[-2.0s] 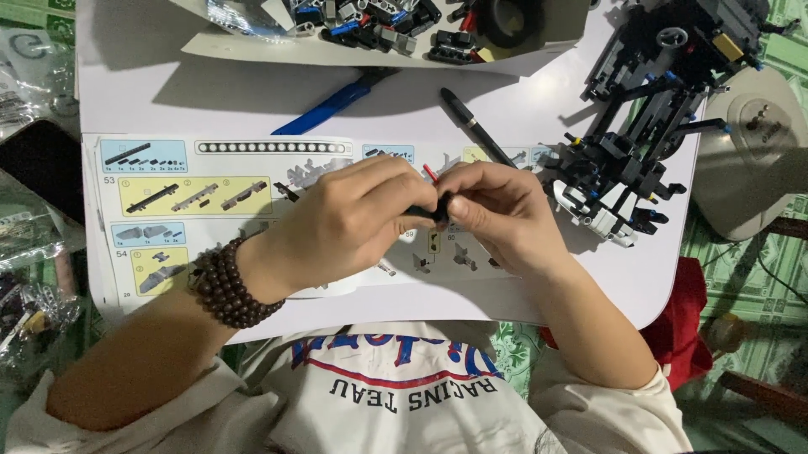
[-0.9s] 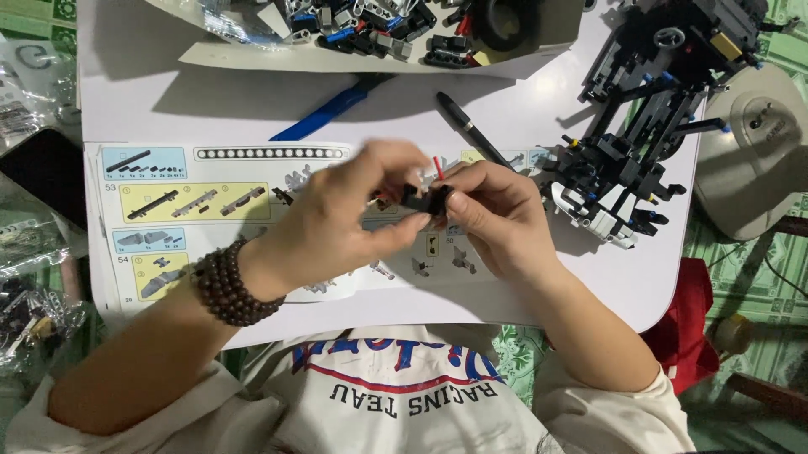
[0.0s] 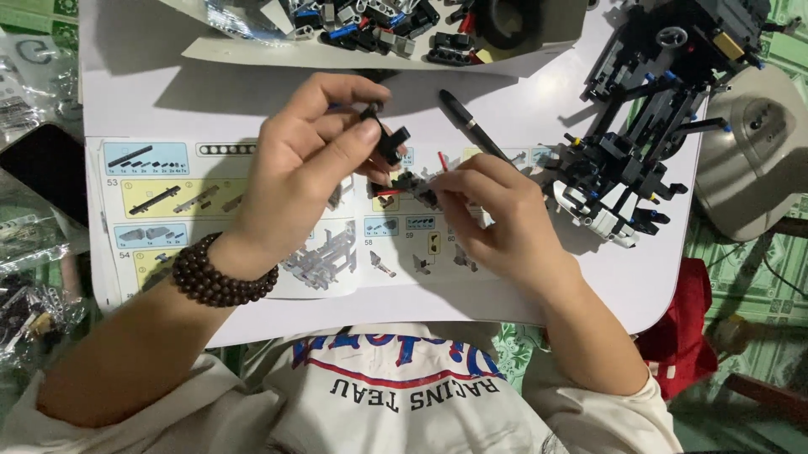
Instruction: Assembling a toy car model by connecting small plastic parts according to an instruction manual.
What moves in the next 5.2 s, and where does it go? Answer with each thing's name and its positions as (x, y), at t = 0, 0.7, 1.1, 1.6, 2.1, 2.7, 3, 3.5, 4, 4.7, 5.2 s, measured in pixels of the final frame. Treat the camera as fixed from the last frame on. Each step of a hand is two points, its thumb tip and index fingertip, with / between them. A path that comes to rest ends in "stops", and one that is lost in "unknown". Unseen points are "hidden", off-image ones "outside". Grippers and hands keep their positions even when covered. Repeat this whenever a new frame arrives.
small black brick sub-assembly: (385, 136) (400, 155) (427, 186) (436, 197) (438, 199) (438, 197) (435, 195) stops
tiny dark connector pin: (428, 197) (429, 195) (439, 199) (450, 209) hidden hidden hidden hidden hidden hidden hidden
left hand: (374, 130)/(384, 99) (388, 147)/(401, 121) (413, 186)/(440, 172) (424, 226)/(449, 185) (430, 223)/(446, 183) (433, 214)/(446, 182) (426, 206)/(441, 181) (430, 203)/(443, 180) (433, 206)/(445, 178) (429, 213)/(445, 185) (424, 198)/(441, 181)
right hand: (445, 193)/(432, 189) (440, 194)/(436, 189) (459, 207)/(463, 201) (473, 216)/(464, 214) (452, 215)/(487, 181) (457, 205)/(468, 175) (450, 206)/(472, 184) (455, 200)/(471, 184) (454, 198)/(456, 177) (465, 196)/(455, 197) (465, 192)/(453, 197)

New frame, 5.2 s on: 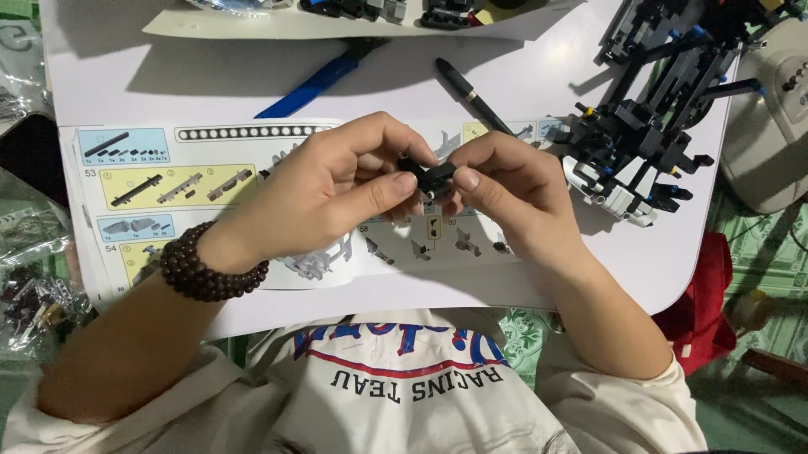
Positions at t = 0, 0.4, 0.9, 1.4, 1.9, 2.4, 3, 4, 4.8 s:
small black brick sub-assembly: (428, 175) (427, 177) (400, 139) (404, 141) (430, 168) stops
left hand: (414, 184)/(434, 164) (417, 192)/(428, 159) (388, 154)/(386, 132) (395, 156)/(392, 140) (421, 189)/(424, 164) (406, 175)/(431, 146) (419, 187)/(430, 150) (412, 162)/(394, 164) (425, 168)/(384, 184)
right hand: (460, 176)/(449, 181) (469, 171)/(449, 174) (549, 117)/(532, 135) (519, 133)/(511, 148) (443, 191)/(445, 153) (441, 190)/(437, 155) (442, 182)/(437, 161) (440, 187)/(423, 142) (442, 178)/(419, 147)

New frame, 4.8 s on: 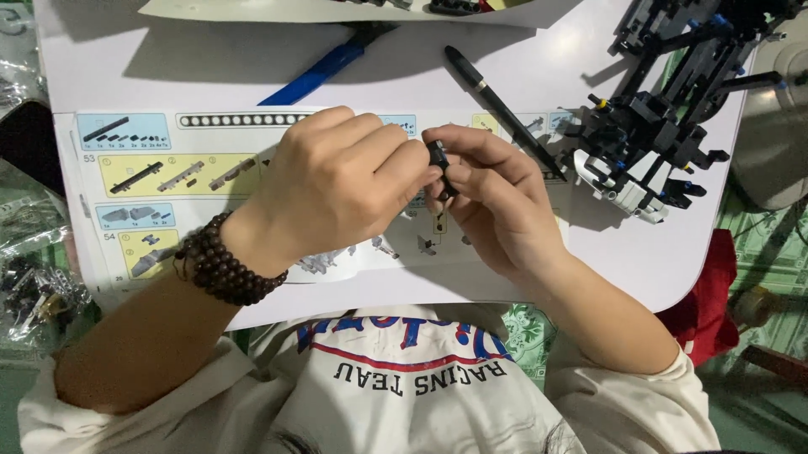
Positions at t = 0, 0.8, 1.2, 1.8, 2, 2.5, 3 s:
small black brick sub-assembly: (438, 165) (438, 161) (428, 156) (419, 154) (424, 157) (510, 86) (506, 84)
left hand: (436, 160)/(393, 176) (436, 165)/(386, 176) (434, 181)/(408, 168) (441, 175)/(436, 146) (442, 180)/(431, 152) (356, 90)/(383, 107) (377, 106)/(396, 121)
right hand: (453, 171)/(430, 137) (456, 178)/(468, 150) (447, 183)/(456, 149) (445, 175)/(464, 140) (438, 180)/(427, 162) (512, 113)/(503, 105) (514, 107)/(506, 107)

